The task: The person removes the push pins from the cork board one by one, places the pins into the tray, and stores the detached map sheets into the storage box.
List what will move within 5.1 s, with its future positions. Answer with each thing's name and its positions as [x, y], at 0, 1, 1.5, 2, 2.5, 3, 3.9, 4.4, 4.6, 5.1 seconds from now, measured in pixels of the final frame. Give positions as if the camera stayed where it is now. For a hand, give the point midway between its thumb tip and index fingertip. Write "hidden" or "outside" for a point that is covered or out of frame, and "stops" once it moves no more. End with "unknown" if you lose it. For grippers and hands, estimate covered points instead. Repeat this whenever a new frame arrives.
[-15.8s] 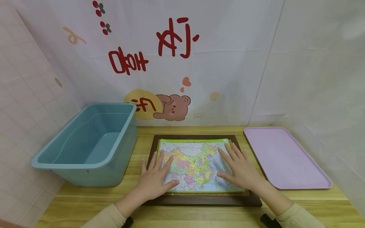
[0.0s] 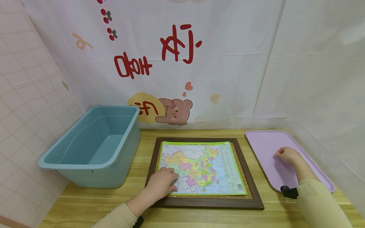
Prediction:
left hand: [177, 188] [177, 188] [177, 188] [177, 189] [178, 188] [177, 189] [174, 176] [168, 168] [167, 165] [164, 161]

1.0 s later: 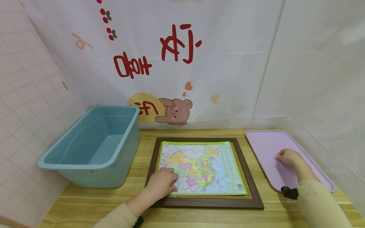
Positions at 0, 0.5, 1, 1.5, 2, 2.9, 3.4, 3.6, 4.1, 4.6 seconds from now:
left hand: [177, 188] [177, 188] [177, 189] [178, 188] [177, 189] [174, 176] [168, 168] [167, 165] [164, 161] [164, 159]

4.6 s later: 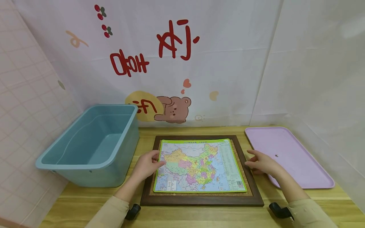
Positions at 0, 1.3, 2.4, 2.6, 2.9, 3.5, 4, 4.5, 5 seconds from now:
left hand: [163, 158] [160, 153] [160, 150] [161, 152] [162, 154] stops

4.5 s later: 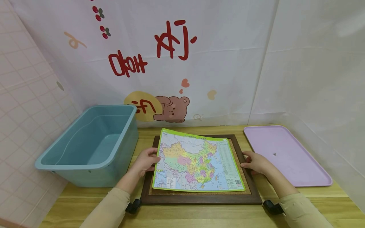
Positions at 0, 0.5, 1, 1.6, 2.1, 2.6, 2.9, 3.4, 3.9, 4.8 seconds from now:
green-bordered map of China: [197, 162] [197, 160] [196, 155] [194, 149] [194, 148] [194, 147] [194, 146] [195, 145] [182, 138] [154, 127]
left hand: [161, 155] [160, 154] [157, 150] [154, 143] [154, 142] [153, 141] [152, 140] [151, 139] [139, 134] [107, 125]

